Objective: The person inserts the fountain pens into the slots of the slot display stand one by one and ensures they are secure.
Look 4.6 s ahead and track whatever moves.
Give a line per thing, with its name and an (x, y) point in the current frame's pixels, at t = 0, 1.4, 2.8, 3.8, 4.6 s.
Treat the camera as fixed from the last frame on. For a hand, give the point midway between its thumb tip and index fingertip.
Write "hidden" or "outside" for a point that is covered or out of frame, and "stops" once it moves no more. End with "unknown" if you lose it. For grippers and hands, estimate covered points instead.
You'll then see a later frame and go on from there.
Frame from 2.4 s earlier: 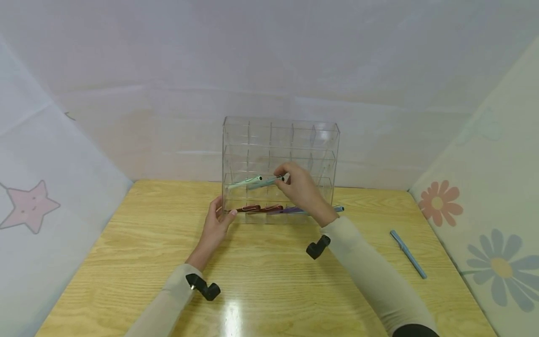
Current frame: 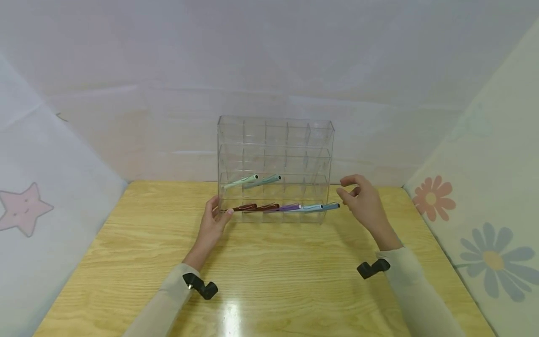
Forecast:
right hand: (332, 187) (372, 205) (381, 225) (379, 231) (377, 222)

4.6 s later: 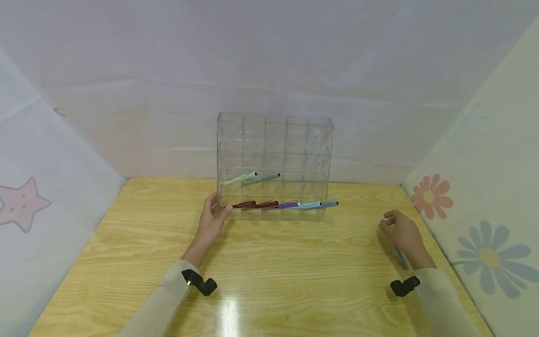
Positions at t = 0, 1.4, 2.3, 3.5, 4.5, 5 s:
blue fountain pen: (396, 247) (389, 245) (371, 244) (363, 223) (336, 187) (314, 176)
right hand: (375, 220) (368, 222) (363, 219) (363, 206) (341, 171) (319, 161)

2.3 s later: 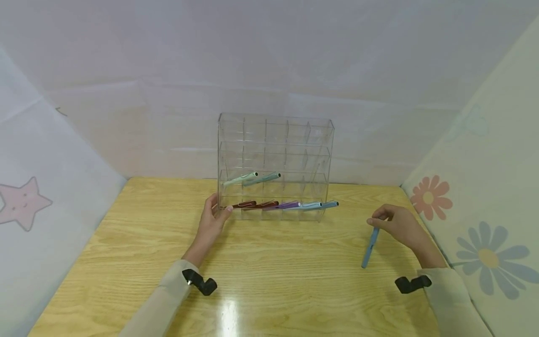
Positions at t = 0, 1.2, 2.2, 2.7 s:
blue fountain pen: (371, 244) (364, 223) (336, 187) (315, 176)
right hand: (363, 220) (363, 206) (342, 171) (319, 161)

